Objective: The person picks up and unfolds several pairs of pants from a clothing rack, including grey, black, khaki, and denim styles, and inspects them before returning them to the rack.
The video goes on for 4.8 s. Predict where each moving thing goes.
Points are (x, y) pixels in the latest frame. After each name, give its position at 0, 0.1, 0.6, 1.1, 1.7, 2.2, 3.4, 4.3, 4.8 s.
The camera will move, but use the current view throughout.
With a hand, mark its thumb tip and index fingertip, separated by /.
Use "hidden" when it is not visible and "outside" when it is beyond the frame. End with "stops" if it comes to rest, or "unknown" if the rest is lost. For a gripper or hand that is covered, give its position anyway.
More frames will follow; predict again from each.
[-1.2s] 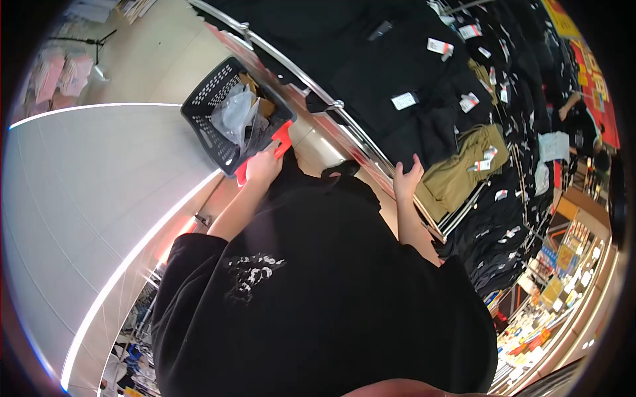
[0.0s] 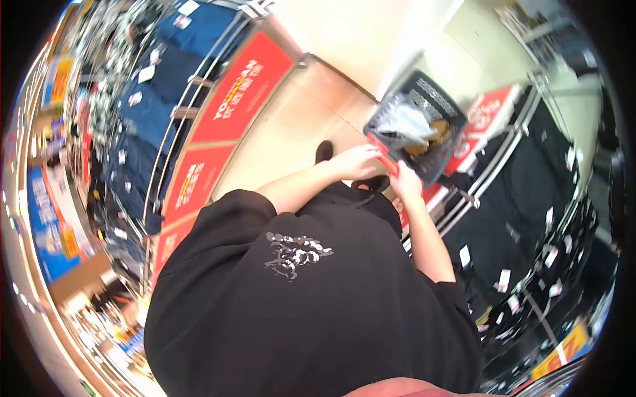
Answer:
black shopping basket with red handle: (415, 127) (385, 138) (236, 158) (220, 142) (141, 169) (121, 186) (119, 198) stops
dark blue denim jeans: (139, 159) (139, 159) (139, 159) (139, 159) (139, 159) (139, 159) (151, 157) (143, 188) (140, 188)
left hand: (371, 170)/(379, 155) (341, 173)/(345, 162) (218, 187)/(221, 185) (185, 172)/(188, 172) (110, 198)/(109, 197) (75, 251)/(74, 247) (114, 153)/(114, 156) (98, 210)/(96, 208) (98, 215)/(101, 213)
right hand: (391, 172)/(398, 170) (376, 176)/(384, 180) (338, 166)/(344, 174) (320, 148)/(323, 157) (240, 136)/(241, 140) (202, 145)/(201, 151) (202, 173)/(212, 168) (103, 198)/(108, 191) (100, 203)/(104, 191)

